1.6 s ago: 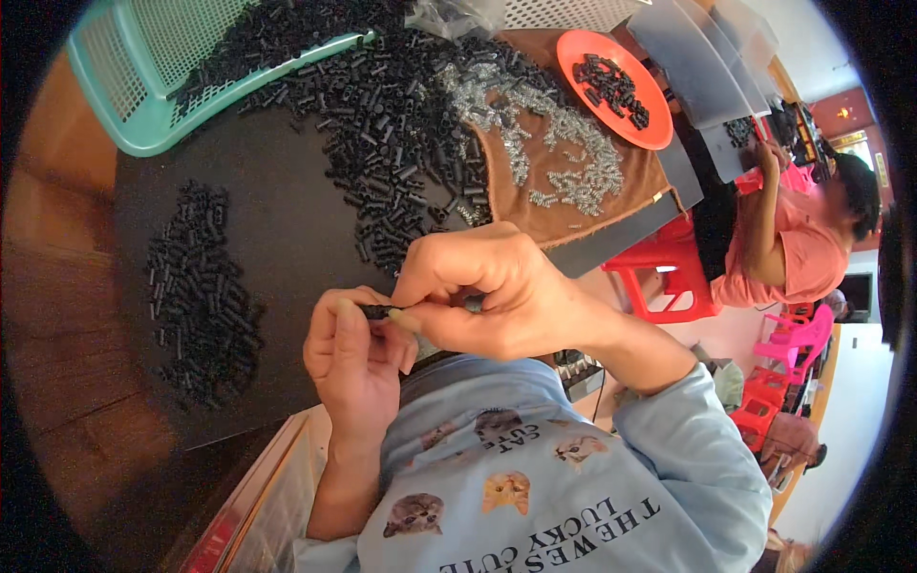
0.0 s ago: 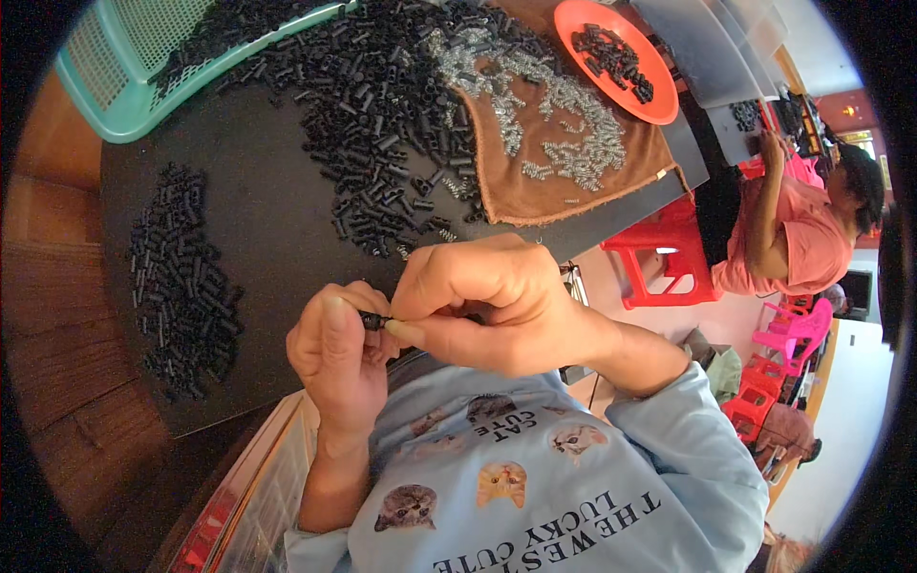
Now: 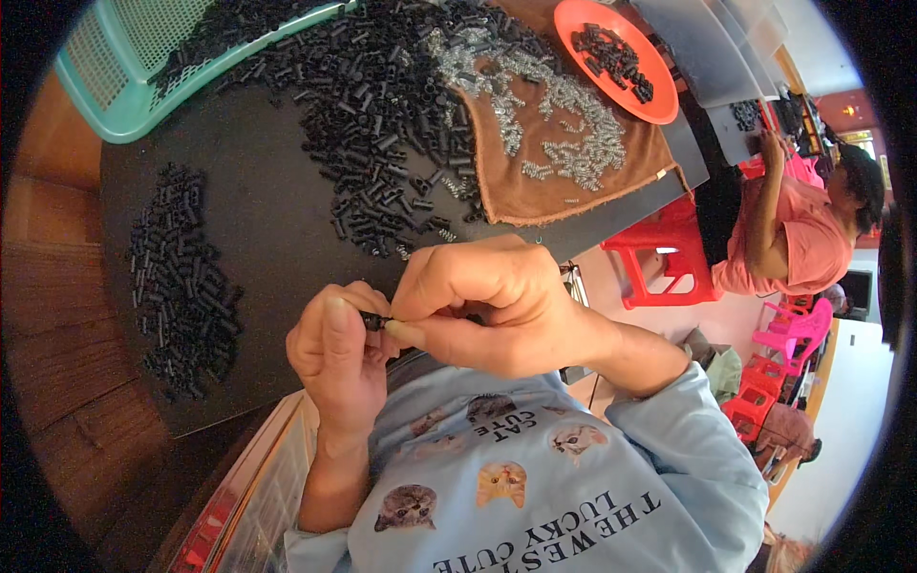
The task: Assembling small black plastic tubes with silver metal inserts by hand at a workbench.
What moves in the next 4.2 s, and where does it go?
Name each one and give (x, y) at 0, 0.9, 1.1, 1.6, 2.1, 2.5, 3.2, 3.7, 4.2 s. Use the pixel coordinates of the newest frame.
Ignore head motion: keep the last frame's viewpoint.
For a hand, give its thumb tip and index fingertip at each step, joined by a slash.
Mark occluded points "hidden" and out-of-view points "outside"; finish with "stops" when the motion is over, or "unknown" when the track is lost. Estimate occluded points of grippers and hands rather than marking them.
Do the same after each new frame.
black plastic tube: (367, 319) (372, 323) (378, 322) (379, 320) (366, 321) (375, 324) (390, 334) stops
small black plastic plunger: (384, 322) (388, 326) (392, 325) (401, 324) (395, 330) (394, 329) (405, 336) (408, 352) (395, 355)
left hand: (324, 299)/(373, 318) (340, 314)/(382, 325) (347, 311)/(381, 324) (340, 308)/(382, 314) (326, 310)/(373, 316) (340, 312)/(381, 316) (356, 320)/(392, 318) (360, 334)/(393, 325) (354, 335)/(387, 314)
right hand: (408, 332)/(417, 332) (411, 336)/(419, 334) (415, 336)/(418, 335) (425, 334)/(426, 323) (435, 340)/(426, 338) (435, 342)/(421, 339) (441, 354)/(439, 346) (422, 363)/(397, 329) (407, 352)/(371, 302)

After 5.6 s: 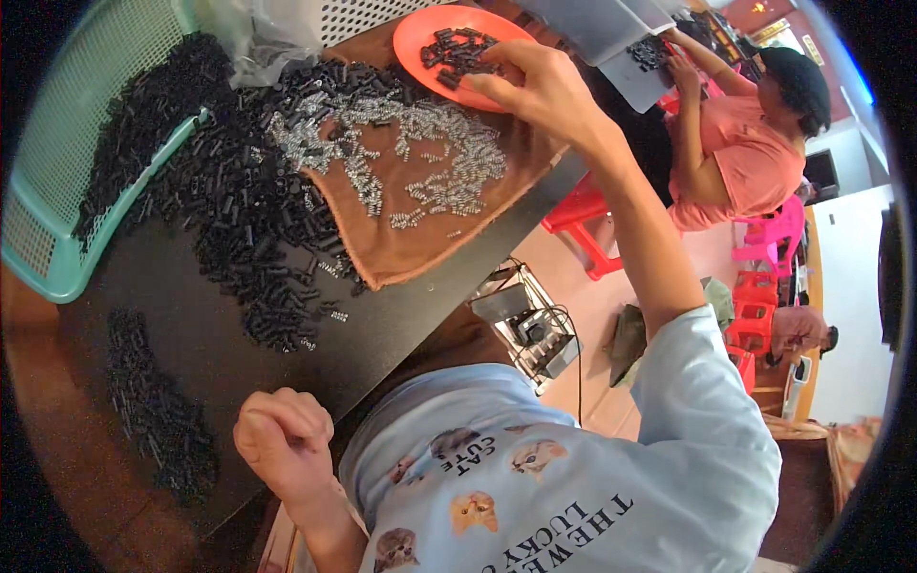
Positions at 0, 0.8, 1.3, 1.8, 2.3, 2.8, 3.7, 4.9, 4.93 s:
assembled black cord lock: hidden hidden (456, 78) (398, 158) (270, 358) (274, 371) (350, 360) (393, 244) (406, 219)
left hand: (242, 417)/(298, 430) (244, 417)/(297, 432) (246, 419)/(298, 431) (291, 395)/(301, 392) (249, 370)/(256, 346) (258, 379)/(263, 352) (257, 383)/(283, 403) (246, 387)/(275, 413) (242, 389)/(272, 415)
right hand: (486, 76)/(500, 61) (495, 82)/(481, 68) (470, 85)/(465, 75) (421, 180)/(413, 146) (316, 363)/(285, 344) (315, 375)/(282, 352) (356, 362)/(348, 331) (396, 255)/(401, 215) (403, 242)/(409, 202)

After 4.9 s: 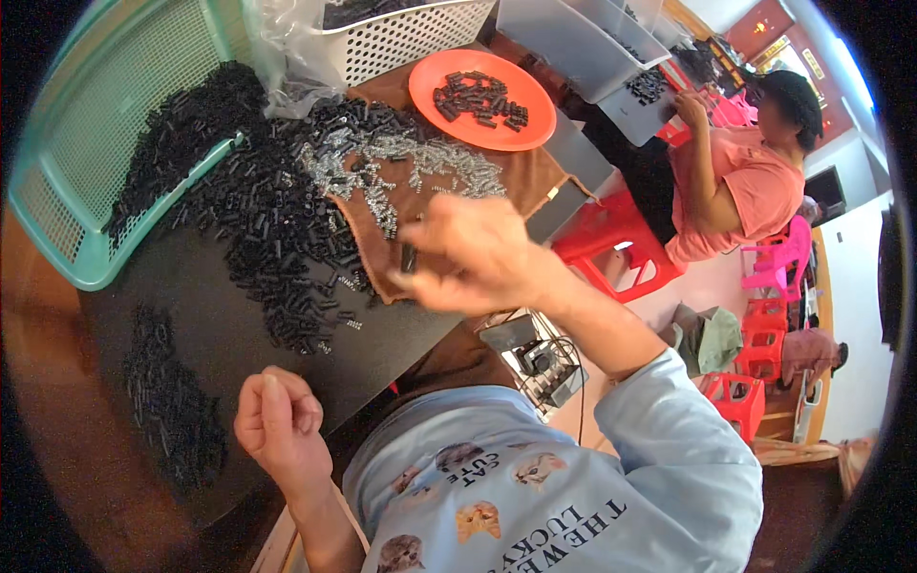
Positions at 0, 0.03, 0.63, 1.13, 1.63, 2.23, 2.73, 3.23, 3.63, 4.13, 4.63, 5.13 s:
assembled black cord lock: (408, 258) (420, 238) hidden hidden hidden hidden hidden hidden hidden hidden hidden hidden
small black plastic plunger: hidden hidden hidden hidden (339, 312) (328, 400) (307, 393) (270, 404) (303, 396) (322, 336) (344, 280) (367, 296)
left hand: (266, 376)/(290, 403) (262, 378)/(287, 405) (243, 391)/(271, 410) (246, 399)/(270, 414) (276, 386)/(296, 391) (296, 386)/(319, 397) (289, 394)/(307, 393) (249, 403)/(270, 403) (285, 394)/(309, 400) (299, 386)/(319, 386) (299, 256)/(278, 260) (264, 249)/(255, 251)
right hand: (410, 269)/(416, 234) (417, 258)/(423, 223) (419, 223)/(414, 205) (375, 307)/(368, 291) (365, 318)/(357, 301) (355, 404)/(341, 389) (358, 390)/(342, 378) (368, 318)/(377, 301) (335, 401)/(300, 376) (346, 282)/(336, 273) (365, 288)/(358, 275) (392, 298)/(381, 288)

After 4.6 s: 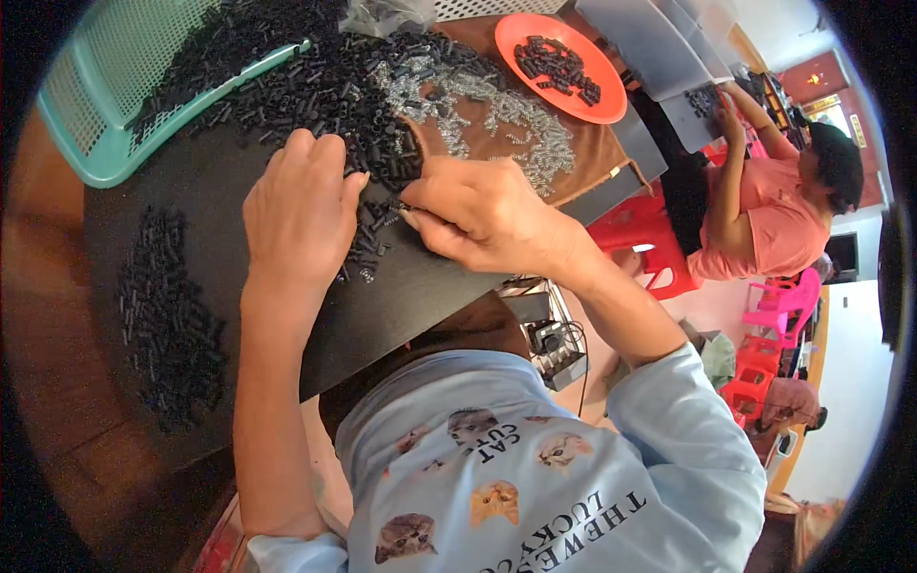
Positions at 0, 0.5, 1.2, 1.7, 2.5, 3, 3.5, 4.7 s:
small black plastic plunger: (403, 206) (426, 228) (447, 258) (357, 216) hidden hidden (427, 225) (405, 213)
black plastic tube: hidden hidden hidden hidden (315, 201) (327, 237) (293, 277) (298, 281)
left hand: (352, 175)/(328, 175) (316, 159)/(303, 161) (335, 157)/(334, 163) (334, 185)/(338, 176) (294, 188)/(312, 189) (297, 221)/(317, 221) (262, 268)/(279, 260) (276, 272)/(296, 252)
right hand: (424, 220)/(421, 203) (451, 235)/(443, 221) (469, 261)/(451, 251) (373, 226)/(374, 226) (354, 191)/(356, 184) (358, 234)/(349, 227) (438, 241)/(433, 227) (403, 238)/(404, 228)

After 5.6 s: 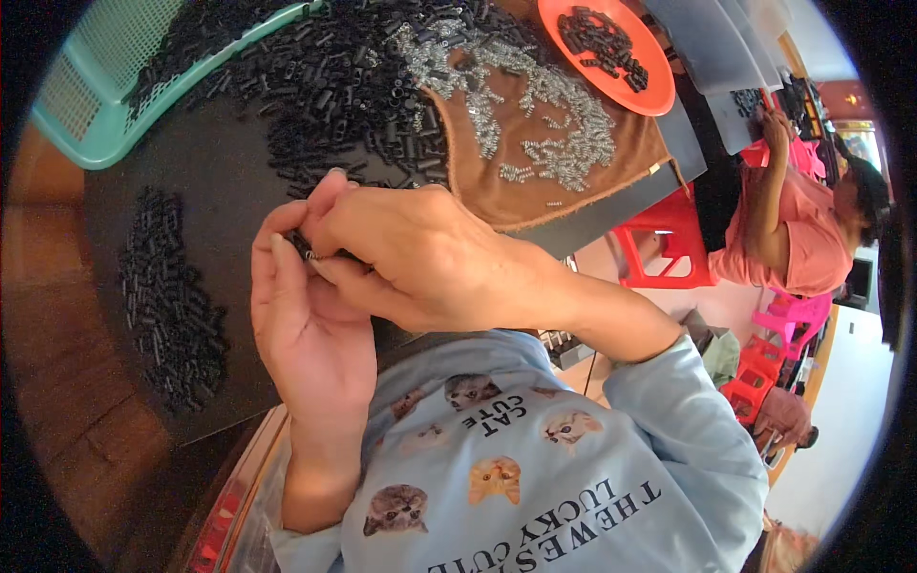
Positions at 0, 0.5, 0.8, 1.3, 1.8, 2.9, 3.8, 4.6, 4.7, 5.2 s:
small black plastic plunger: hidden hidden hidden hidden hidden (352, 256) (356, 282) (353, 299) (352, 305) (359, 325)
black plastic tube: (298, 244) (301, 254) (308, 260) (322, 255) (325, 261) (335, 264) (339, 283) (341, 298) (340, 302) (347, 323)
small silver metal spring: (309, 256) (327, 262) (317, 264) (323, 255) hidden hidden hidden hidden hidden hidden
left hand: (261, 245)/(290, 200) (272, 258)/(297, 232) (278, 253)/(314, 241) (286, 235)/(326, 235) (290, 249)/(323, 255) (301, 259)/(325, 245) (311, 285)/(330, 264) (305, 290)/(336, 288) (302, 290)/(332, 292) (315, 309)/(338, 308)
right hand: (338, 274)/(334, 257) (349, 273)/(349, 251) (335, 272)/(327, 255) (346, 263)/(321, 240) (371, 232)/(367, 226) (378, 275)/(363, 256) (382, 294)/(380, 282) (397, 307)/(379, 306) (399, 317)/(378, 313) (398, 339)/(379, 330)

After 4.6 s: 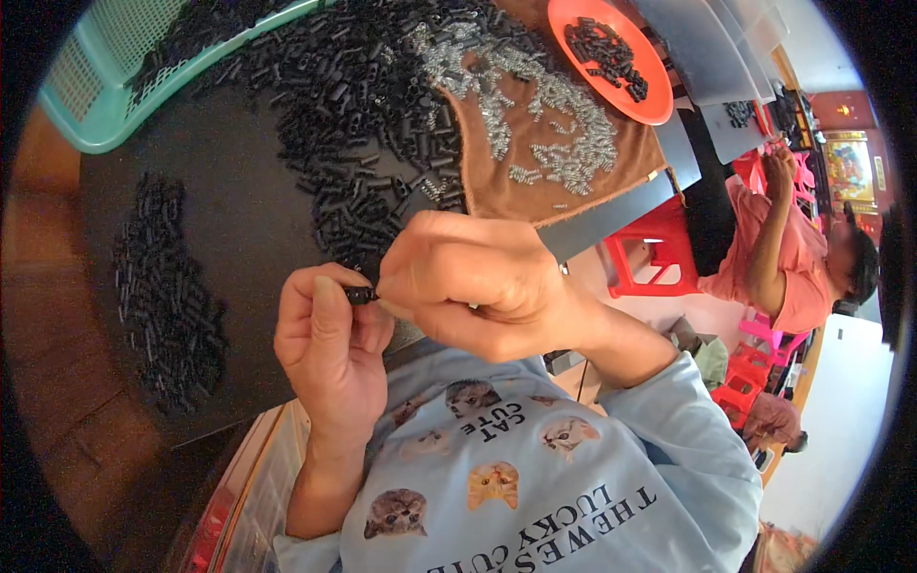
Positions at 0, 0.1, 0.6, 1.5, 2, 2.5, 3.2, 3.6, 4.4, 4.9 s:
small black plastic plunger: (371, 295) (370, 301) (377, 322) (382, 386) (401, 355) (477, 254) hidden hidden hidden hidden
black plastic tube: (355, 295) (354, 299) (363, 320) (368, 361) (398, 333) (478, 237) (615, 49) hidden hidden hidden
small black plastic piece: hidden hidden hidden hidden hidden hidden hidden hidden (408, 239) (381, 312)
left hand: (318, 286)/(349, 285) (315, 285)/(345, 289) (331, 305)/(353, 305) (322, 347)/(373, 327) (329, 335)/(392, 324) (293, 319)/(378, 350) (292, 325)/(387, 344) (397, 342)/(429, 357) (343, 292)/(375, 295) (348, 306)/(390, 291)
right hand: (415, 305)/(400, 302) (417, 315)/(398, 309) (416, 336)/(400, 327) (408, 388)/(366, 336) (411, 362)/(390, 309) (478, 264)/(501, 226) (613, 69)/(616, 55) (484, 193)/(469, 170) (423, 251)/(420, 232) (429, 321)/(408, 294)

